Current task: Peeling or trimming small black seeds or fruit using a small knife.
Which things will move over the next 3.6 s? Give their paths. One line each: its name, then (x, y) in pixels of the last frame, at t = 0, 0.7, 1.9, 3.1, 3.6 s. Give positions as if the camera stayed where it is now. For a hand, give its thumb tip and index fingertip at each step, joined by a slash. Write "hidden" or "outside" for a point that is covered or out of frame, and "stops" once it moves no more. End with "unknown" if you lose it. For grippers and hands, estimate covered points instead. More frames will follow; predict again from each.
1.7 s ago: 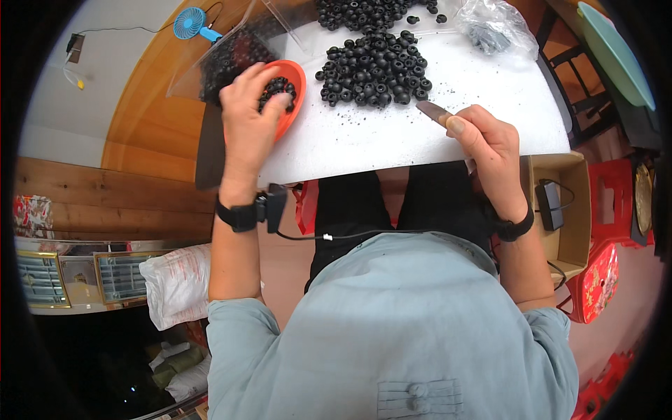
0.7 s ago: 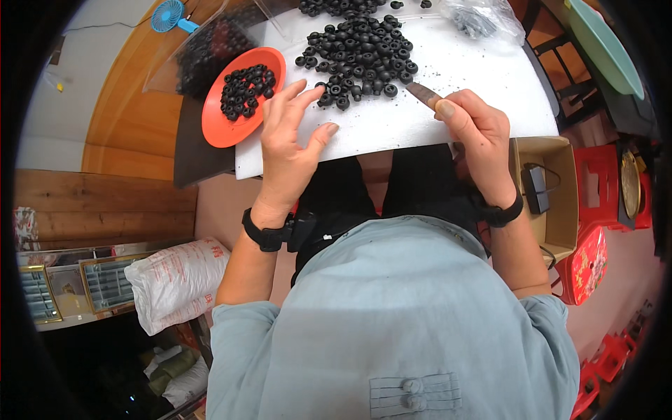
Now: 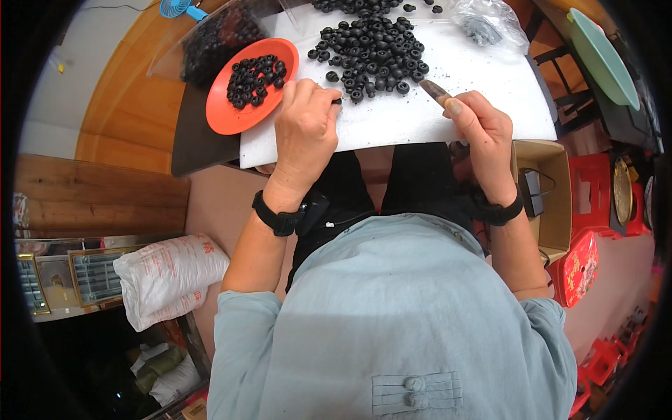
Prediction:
small knife with yellow-green handle: (445, 100) (446, 101) (447, 104) (217, 146) hidden
small black bead: (336, 101) (327, 115) (340, 112) hidden hidden
left hand: (333, 105)/(337, 96) (310, 114)/(316, 101) (332, 115)/(338, 106) (283, 96)/(290, 83) (308, 108)/(311, 64)
right hand: (449, 103)/(441, 109) (451, 104)/(442, 110) (450, 106)/(445, 109) (155, 266)/(152, 222) (337, 137)/(321, 84)

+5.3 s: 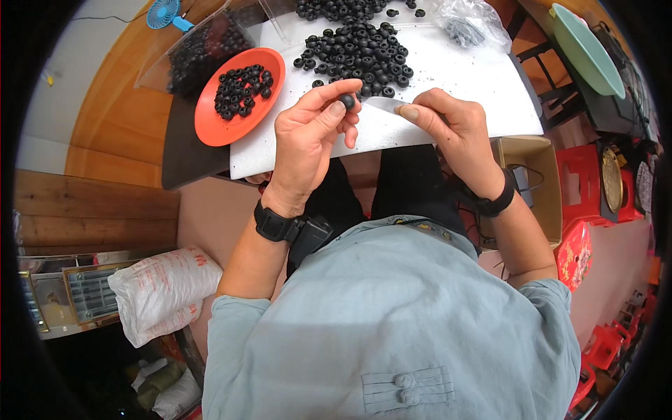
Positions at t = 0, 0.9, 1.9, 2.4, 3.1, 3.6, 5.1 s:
small knife with yellow-green handle: (397, 108) (388, 107) (399, 103) (390, 106) (408, 107) (415, 113) (462, 87)
left hand: (339, 104)/(357, 88) (344, 107)/(359, 89) (344, 106)/(360, 88) (350, 105)/(365, 88) (334, 102)/(349, 89) (304, 89)/(307, 78) (350, 173)/(364, 146)
right hand: (401, 113)/(413, 118) (392, 110)/(412, 120) (404, 105)/(413, 117) (396, 109)/(413, 123) (413, 110)/(413, 116) (419, 115)/(417, 121) (642, 269)/(594, 64)

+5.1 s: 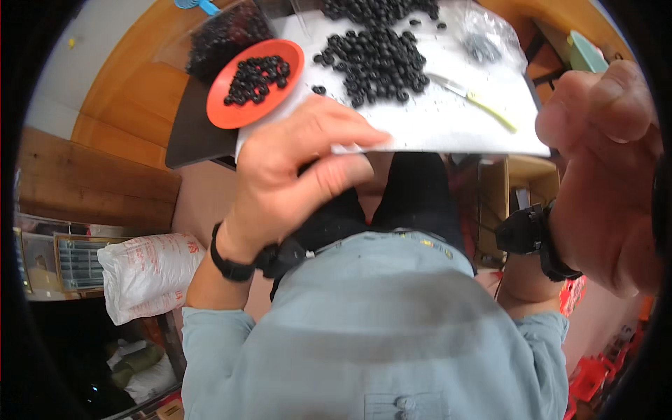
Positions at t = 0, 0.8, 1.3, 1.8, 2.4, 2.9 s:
left hand: (360, 164)/(378, 138) outside unknown

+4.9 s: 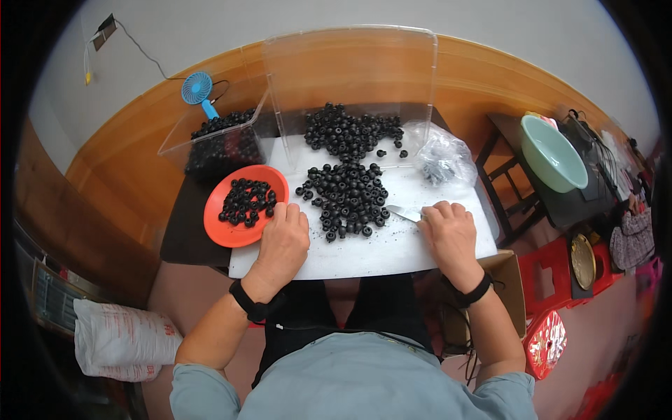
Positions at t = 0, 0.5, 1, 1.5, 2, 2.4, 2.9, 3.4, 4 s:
small knife with yellow-green handle: (420, 217) (431, 222) (361, 234) (374, 238) (483, 332) (462, 305) (463, 311) (384, 244) (370, 242)
small black bead: hidden hidden (311, 230) (327, 243) (325, 244) (327, 244) (325, 245) (327, 242) (331, 241)
left hand: (296, 232)/(300, 225) (299, 239)/(305, 226) (308, 236)/(310, 226) (323, 243)/(334, 235) (319, 244)/(330, 235) (322, 245)/(333, 234) (319, 246)/(331, 236) (322, 241)/(333, 233) (326, 241)/(341, 229)
right hand: (424, 223)/(426, 215) (428, 233)/(429, 222) (372, 236)/(370, 233) (374, 245)/(383, 239) (475, 389)/(469, 362) outside outside (384, 249)/(397, 249) (356, 248)/(380, 253)

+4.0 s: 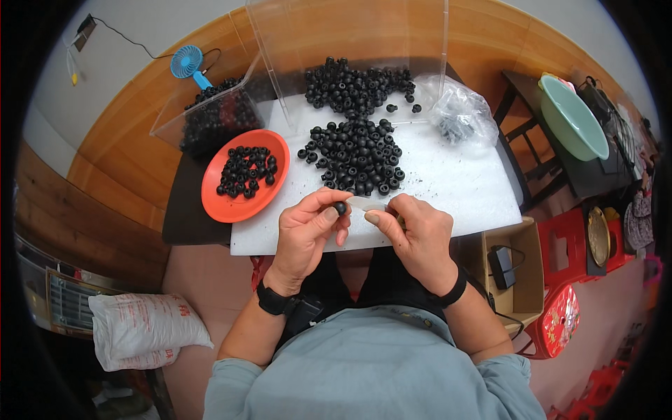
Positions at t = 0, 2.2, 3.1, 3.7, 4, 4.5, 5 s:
small knife with yellow-green handle: (382, 208) (374, 220) (387, 223) (404, 205) (402, 207) (405, 214) (403, 214)
small black bead: hidden hidden hidden hidden hidden (344, 205) (327, 207)
left hand: (333, 208)/(349, 194) (337, 211)/(353, 201) (262, 170)/(266, 153) (313, 183)/(334, 144) (314, 199)/(334, 162) (337, 209)/(339, 199) (324, 214)/(320, 207)
right hand: (367, 215)/(394, 220) (361, 225)/(390, 230) (387, 230)/(394, 224) (397, 210)/(412, 212) (397, 213)/(411, 213) (400, 221)/(413, 221) (401, 218)/(411, 217)

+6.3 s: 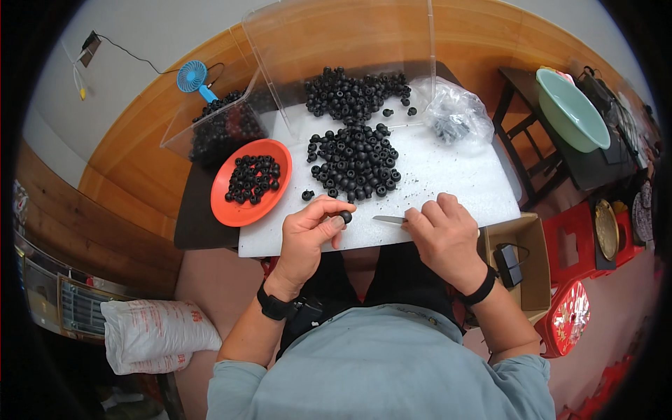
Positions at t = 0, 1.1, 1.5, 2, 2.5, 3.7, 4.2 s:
small knife with yellow-green handle: (405, 222) (382, 218) (384, 218) (385, 216) (384, 217) (394, 227) (393, 226)
left hand: (342, 220)/(352, 208) (346, 218)/(358, 202) (346, 215)/(359, 202) (350, 216)/(364, 198) (351, 215)/(364, 201) (315, 213)/(319, 205) (318, 206)/(319, 199)
right hand: (411, 226)/(414, 216) (384, 218)/(403, 227) (385, 217)/(405, 227) (386, 214)/(404, 227) (385, 216)/(404, 229) (395, 226)/(407, 233) (394, 225)/(406, 232)

